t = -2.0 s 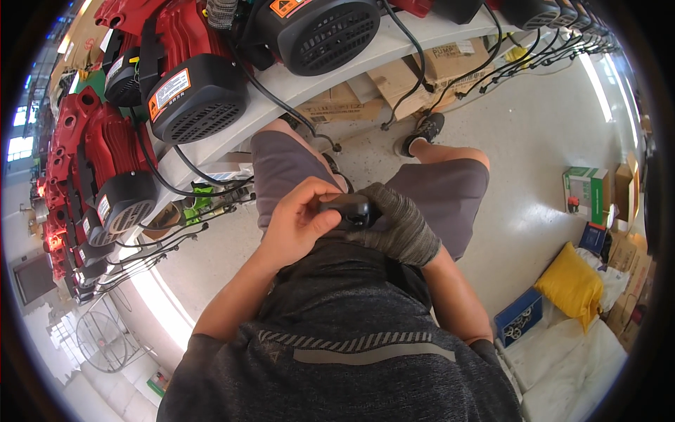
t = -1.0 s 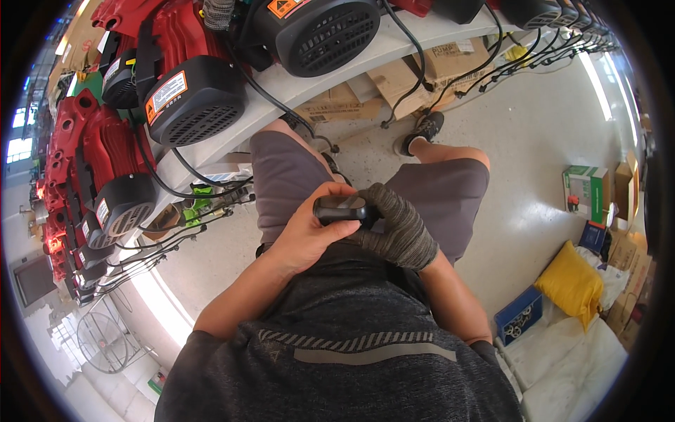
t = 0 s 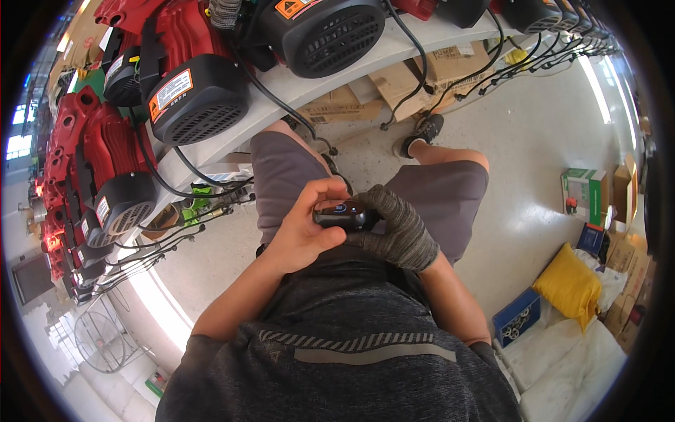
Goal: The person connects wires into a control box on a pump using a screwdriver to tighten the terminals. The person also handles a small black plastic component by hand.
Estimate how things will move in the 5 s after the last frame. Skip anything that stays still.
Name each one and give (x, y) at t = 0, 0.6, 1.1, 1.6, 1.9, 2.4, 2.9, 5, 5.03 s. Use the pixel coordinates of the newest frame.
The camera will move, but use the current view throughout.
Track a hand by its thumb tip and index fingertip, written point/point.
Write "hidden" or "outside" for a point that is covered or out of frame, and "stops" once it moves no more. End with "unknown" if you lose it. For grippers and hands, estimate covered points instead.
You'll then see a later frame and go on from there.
small black plastic device: (341, 214) (344, 218) (273, 238) (271, 279) (273, 272) (273, 255) hidden hidden hidden
left hand: (350, 232)/(344, 186) (342, 238)/(344, 197) (279, 250)/(268, 224) (281, 289)/(273, 262) (284, 275)/(265, 243) (279, 249)/(262, 234) (275, 246)/(256, 230) (236, 202)/(241, 188) (234, 183)/(240, 170)
right hand: (353, 240)/(355, 196) (351, 241)/(355, 201) (360, 237)/(359, 203) (368, 227)/(366, 204) (367, 239)/(362, 219) (370, 234)/(365, 215) (364, 238)/(364, 216) (334, 92)/(326, 51) (323, 47)/(315, 3)

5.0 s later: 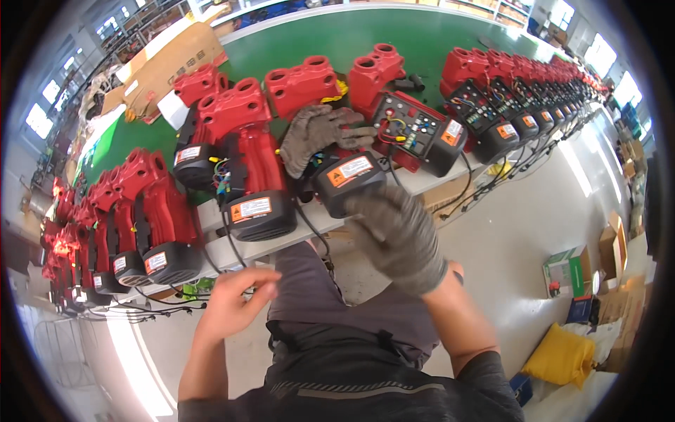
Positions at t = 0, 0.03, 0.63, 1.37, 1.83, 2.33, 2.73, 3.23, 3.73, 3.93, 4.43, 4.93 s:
grey work glove: (319, 131) (319, 131) (338, 253) (380, 263) (380, 261) (381, 250) (400, 260) (397, 238) (394, 249) (389, 251) (390, 244) (404, 243)
left hand: (271, 289)/(276, 280) (276, 276)/(282, 268) (313, 252)/(315, 234) (361, 269)/(367, 266) (386, 257)/(392, 255) (377, 274)/(381, 269) (415, 273)/(421, 261) (407, 214)/(418, 217) (415, 254)/(408, 250) (408, 264)/(409, 245) (391, 217)/(405, 228) (429, 219)/(441, 200)
right hand: (354, 232)/(354, 209) (352, 206)/(353, 181) (350, 299)/(346, 286) (393, 289)/(394, 282) (369, 300)/(372, 293) (387, 279)/(391, 277) (382, 283)/(385, 278) (388, 288)/(391, 287) (394, 277)/(399, 275) (381, 285)/(387, 284) (391, 282)/(393, 276) (394, 301)/(397, 298)

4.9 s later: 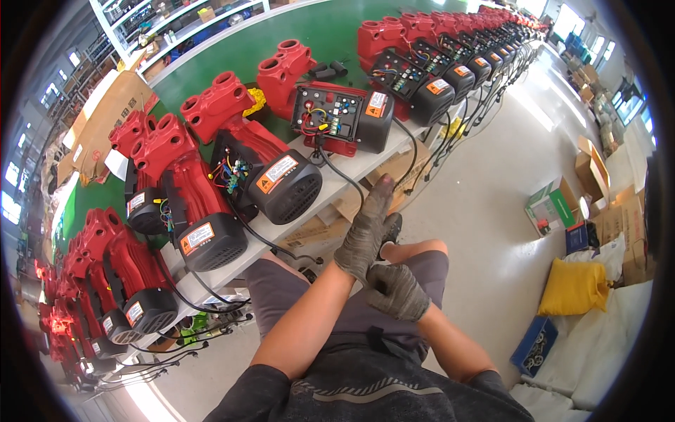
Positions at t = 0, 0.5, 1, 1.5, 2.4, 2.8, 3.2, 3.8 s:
red pump with open control box: (327, 109) (328, 107) (328, 110) (330, 110) (321, 109) (320, 110) (319, 110) (313, 110)
left hand: (379, 199)/(390, 176) (312, 138)/(305, 125) (322, 133)/(315, 125) (324, 127)/(324, 119) (307, 130)/(310, 117) (309, 129)/(314, 112) (306, 127)/(314, 106) (306, 130)/(310, 99)
right hand: (371, 290)/(374, 286) (373, 142)/(395, 95) (359, 148)/(381, 90) (360, 147)/(383, 89) (347, 152)/(374, 98) (346, 152)/(374, 98) (346, 151)/(373, 98) (340, 154)/(370, 101)

